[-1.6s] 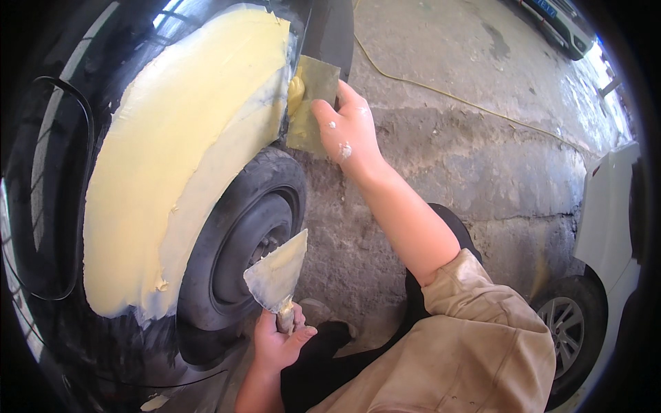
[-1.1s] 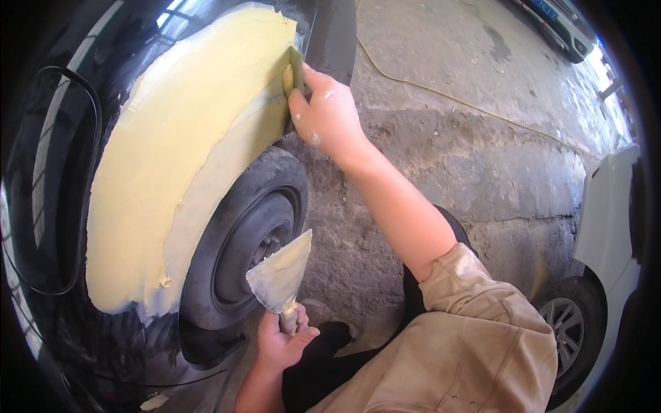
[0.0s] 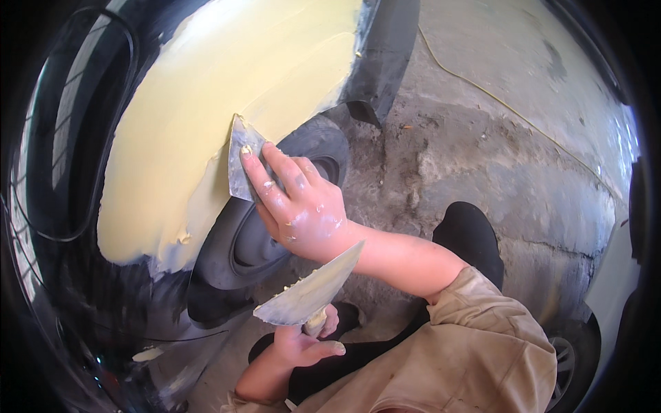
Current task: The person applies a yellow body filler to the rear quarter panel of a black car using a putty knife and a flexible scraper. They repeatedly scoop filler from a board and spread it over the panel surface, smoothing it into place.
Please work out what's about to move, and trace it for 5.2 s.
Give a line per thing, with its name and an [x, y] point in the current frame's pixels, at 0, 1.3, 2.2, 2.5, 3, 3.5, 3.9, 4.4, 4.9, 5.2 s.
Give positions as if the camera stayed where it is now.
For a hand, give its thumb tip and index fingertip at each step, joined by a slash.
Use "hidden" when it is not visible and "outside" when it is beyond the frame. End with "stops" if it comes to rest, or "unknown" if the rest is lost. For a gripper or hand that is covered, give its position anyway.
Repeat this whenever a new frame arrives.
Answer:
wide putty knife with handle: [308, 298] [317, 275] [305, 297] [297, 295] [300, 298] [306, 312] [305, 322] [310, 335] [310, 338] [312, 329]
rectangular flexible metal scraper: [245, 160] [386, 237] [370, 71] [360, 69] [333, 70] [290, 121] [252, 156] [215, 208] [189, 262] [183, 283]
left hand: [346, 353]/[329, 291] [305, 315]/[325, 299] [295, 328]/[315, 302] [288, 327]/[313, 310] [291, 330]/[314, 309] [296, 341]/[321, 314] [295, 350]/[321, 318] [302, 356]/[323, 335] [300, 361]/[321, 346] [299, 359]/[321, 340]
right hand: [270, 194]/[248, 153] [373, 255]/[351, 250] [375, 72]/[372, 61] [364, 79]/[360, 51] [343, 100]/[335, 63] [305, 151]/[289, 104] [277, 196]/[252, 145] [246, 237]/[208, 202] [231, 277]/[182, 260] [219, 286]/[178, 279]

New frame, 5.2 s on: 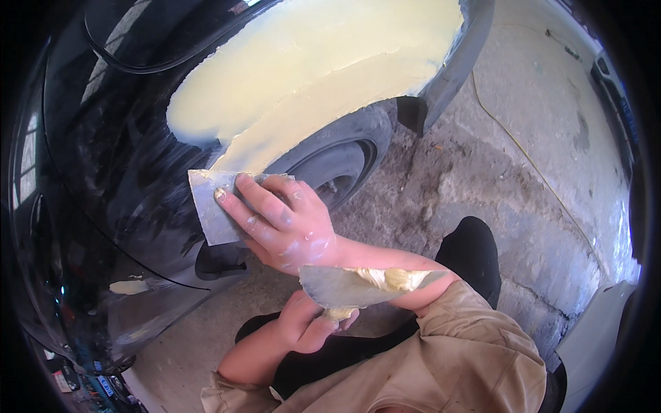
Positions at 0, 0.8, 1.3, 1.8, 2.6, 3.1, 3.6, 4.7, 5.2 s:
wide putty knife with handle: [351, 289] [380, 226] [349, 229] [323, 197] [399, 118] [326, 215] [316, 230] [307, 236] [311, 230]
rectangular flexible metal scraper: [220, 205] [497, 214] [402, 240] [433, 115] [453, 148] [441, 120] [428, 106] [427, 103] [416, 103]
left hand: [332, 319]/[354, 305] [352, 268]/[370, 267] [332, 273]/[362, 259] [320, 251]/[347, 212] [420, 191]/[413, 158] [358, 254]/[348, 239] [351, 256]/[343, 240] [340, 256]/[338, 232] [344, 256]/[345, 221]
right hand: [254, 223]/[224, 194] [470, 226]/[467, 206] [444, 245]/[417, 230] [433, 122]/[434, 110] [452, 174]/[461, 146] [439, 131]/[440, 116] [423, 111]/[428, 97] [423, 113]/[426, 98] [410, 123]/[423, 99]

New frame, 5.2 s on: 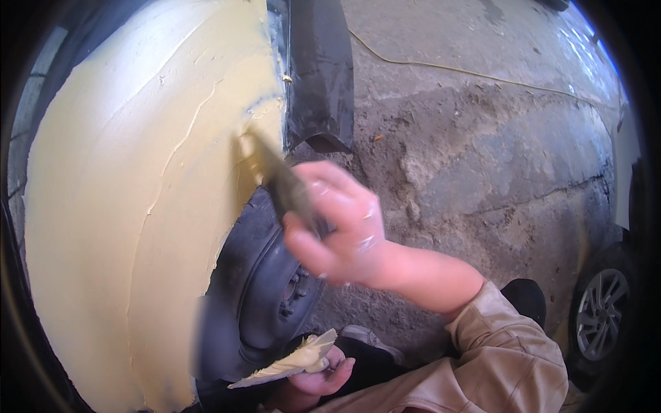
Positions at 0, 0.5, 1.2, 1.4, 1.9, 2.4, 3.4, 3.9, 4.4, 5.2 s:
wide putty knife with handle: [295, 363] [294, 368] [295, 365] [294, 365] [295, 374] outside outside outside outside outside
rectangular flexible metal scraper: [281, 181] [309, 150] [308, 151] [296, 153] [245, 187] [219, 262] [207, 406] outside [306, 410] [309, 164]
left hand: [347, 357]/[319, 339] [347, 360]/[321, 344] [349, 356]/[325, 341] [345, 354]/[318, 340] [346, 362]/[321, 346] outside outside outside outside outside
right hand: [296, 211]/[283, 169] [309, 159]/[298, 139] [310, 172]/[300, 147] [296, 176]/[282, 143] [268, 236]/[232, 167] [251, 301]/[196, 247] [245, 411]/[186, 407] outside [348, 376]/[306, 394] [309, 181]/[298, 154]

